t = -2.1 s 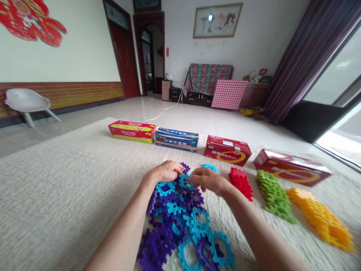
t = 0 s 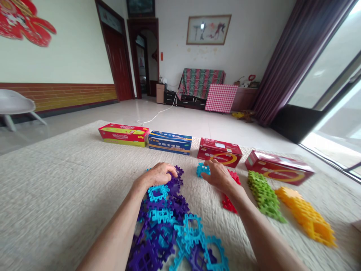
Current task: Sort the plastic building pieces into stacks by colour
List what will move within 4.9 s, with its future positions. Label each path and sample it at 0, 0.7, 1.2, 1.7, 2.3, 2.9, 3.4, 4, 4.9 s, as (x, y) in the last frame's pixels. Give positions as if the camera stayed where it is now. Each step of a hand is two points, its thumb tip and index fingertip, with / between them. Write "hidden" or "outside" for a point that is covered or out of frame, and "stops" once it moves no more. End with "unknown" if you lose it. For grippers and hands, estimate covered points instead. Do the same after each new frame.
light blue square frame piece: (159, 193) (157, 192) (159, 186) (195, 189) (200, 179) (203, 171) (202, 170) hidden hidden
light blue square frame piece: (147, 173) (147, 173) (149, 173) (161, 166) (178, 178) (182, 177) (185, 188) (202, 168) (202, 169)
left hand: (167, 177)/(177, 179) (155, 169)/(163, 168) (152, 175)/(161, 170) (162, 165)/(165, 161) (174, 181)/(178, 181) (180, 182)/(189, 174) (169, 164)/(177, 160) (170, 164)/(178, 162) (161, 175)/(165, 167)
right hand: (204, 173)/(204, 167) (163, 200)/(153, 193) (165, 191)/(159, 192) (200, 180)/(198, 186) (202, 187)/(196, 174) (207, 173)/(200, 162) (193, 194)/(184, 185) (204, 172)/(200, 164) (172, 185)/(168, 188)

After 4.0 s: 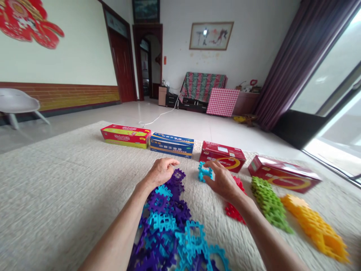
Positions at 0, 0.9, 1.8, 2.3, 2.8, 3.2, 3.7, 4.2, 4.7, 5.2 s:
small solid light blue piece: (164, 191) (164, 191) (190, 179) (191, 198) (196, 188) (205, 172) stops
light blue oval-hole piece: (216, 260) (216, 260) (216, 260) (216, 260) (216, 260) (216, 260) (216, 260) (214, 264) (192, 240) (190, 217)
light blue square frame piece: (194, 232) (194, 232) (194, 232) (194, 232) (194, 232) (194, 232) (194, 232) (190, 241) (175, 220) (178, 207)
light blue arch-hole piece: outside outside outside outside outside outside outside outside (175, 247) (172, 244)
left hand: (172, 167)/(180, 165) (163, 178)/(167, 170) (173, 176)/(177, 174) (175, 189)/(181, 188) (172, 186)/(179, 180) (172, 186)/(180, 181) (175, 184)/(183, 180) outside/(200, 236) (173, 254)/(181, 214) (154, 174)/(155, 170)
right hand: (207, 176)/(203, 168) (174, 189)/(170, 192) (198, 183)/(199, 185) (198, 207)/(196, 207) (201, 196)/(199, 190) (209, 174)/(206, 169) (211, 203)/(205, 199) outside/(202, 237) (191, 256)/(180, 229) (188, 225)/(183, 204)

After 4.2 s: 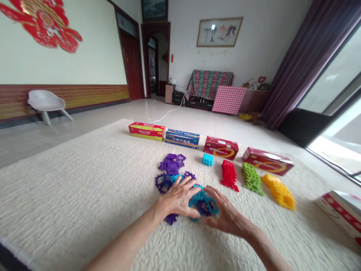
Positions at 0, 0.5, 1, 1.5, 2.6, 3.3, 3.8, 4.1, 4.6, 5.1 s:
light blue oval-hole piece: (210, 205) (198, 194) (197, 184) (196, 181) (207, 181) (207, 161) stops
light blue square frame piece: (197, 192) (187, 181) (190, 172) (190, 172) (190, 172) (190, 172) (190, 172) (190, 172) (191, 175) (204, 170)
light blue arch-hole piece: (194, 213) (187, 198) (186, 194) stops
left hand: (199, 220)/(203, 190) (186, 200)/(191, 180) (172, 157)/(171, 155) (181, 154)/(182, 154) (183, 159)/(188, 158) (191, 163)/(197, 162) (190, 161)/(194, 162) (189, 163)/(194, 163) (188, 165)/(191, 167) (188, 166)/(191, 167)
right hand: (206, 218)/(204, 189) (197, 200)/(191, 186) (195, 185)/(192, 174) (192, 181)/(190, 169) (208, 176)/(204, 166) (209, 168)/(206, 158) (209, 169)/(203, 158) (207, 170)/(203, 162) (196, 182)/(189, 179) (205, 170)/(202, 167)

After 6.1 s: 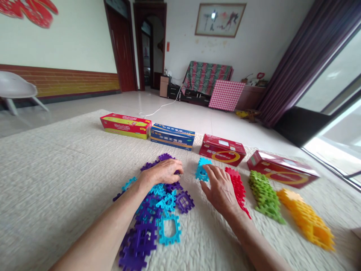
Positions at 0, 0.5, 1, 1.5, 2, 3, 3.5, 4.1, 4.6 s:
light blue arch-hole piece: (169, 228) (169, 228) (169, 228) (168, 232) (200, 181) (202, 177) stops
light blue toothed piece: (166, 202) (166, 202) (166, 202) (166, 202) (166, 202) (166, 202) (166, 202) (163, 201) (179, 189)
left hand: (178, 177)/(182, 177) (176, 173)/(182, 176) (172, 168)/(181, 172) (173, 169)/(181, 172) (173, 170)/(181, 173) (173, 168)/(182, 170) (168, 160)/(177, 161) (154, 182)/(162, 174) (155, 178)/(163, 173)
right hand: (202, 180)/(203, 166) (190, 191)/(184, 184) (175, 217)/(168, 208) (174, 249)/(173, 250) (205, 180)/(202, 178) (203, 183)/(202, 172) (196, 186)/(193, 181) (170, 209)/(160, 196) (189, 193)/(182, 181)

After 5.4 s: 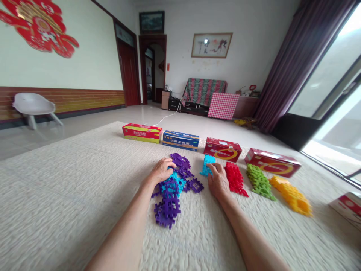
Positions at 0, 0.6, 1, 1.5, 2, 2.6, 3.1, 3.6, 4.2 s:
light blue square toothed piece: (174, 178) (174, 178) (174, 178) (172, 173) (170, 172) (167, 170) (172, 161) (178, 161) (185, 163)
small light blue toothed piece: hidden hidden hidden hidden hidden (172, 189) (178, 181) (210, 161) (211, 166)
left hand: (170, 169)/(176, 168) (166, 164)/(173, 165) (161, 162)/(167, 164) (170, 177)/(176, 175) (169, 170)/(173, 173) (168, 164)/(170, 170) (169, 157)/(172, 164) (173, 157)/(173, 165) (179, 160)/(178, 168)
right hand: (211, 174)/(205, 166) (211, 173)/(210, 168) (208, 174)/(207, 172) (197, 180)/(190, 176) (182, 193)/(176, 186) (172, 203)/(166, 192) (185, 181)/(182, 179) (216, 166)/(212, 160) (217, 171)/(212, 165)

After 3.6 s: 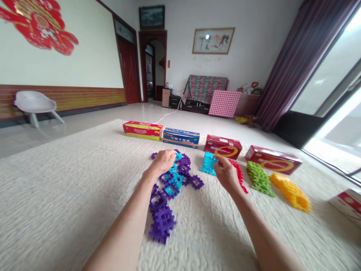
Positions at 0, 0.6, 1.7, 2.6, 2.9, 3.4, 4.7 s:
light blue square toothed piece: (178, 157) (184, 159) (185, 160) (211, 160) (209, 164) stops
small light blue toothed piece: (210, 158) (211, 163) (200, 180) (200, 180) (200, 180) (200, 180) hidden
left hand: (173, 154)/(174, 162) (179, 157)/(179, 165) (180, 157)/(178, 165) (186, 158)/(189, 155) (183, 156)/(186, 154) (183, 158)/(186, 156) (175, 155)/(179, 152)
right hand: (216, 163)/(213, 157) (217, 168)/(212, 162) (209, 172)/(209, 178) (210, 166)/(212, 155) (211, 172)/(209, 161) (212, 170)/(207, 161) (206, 171)/(204, 160)

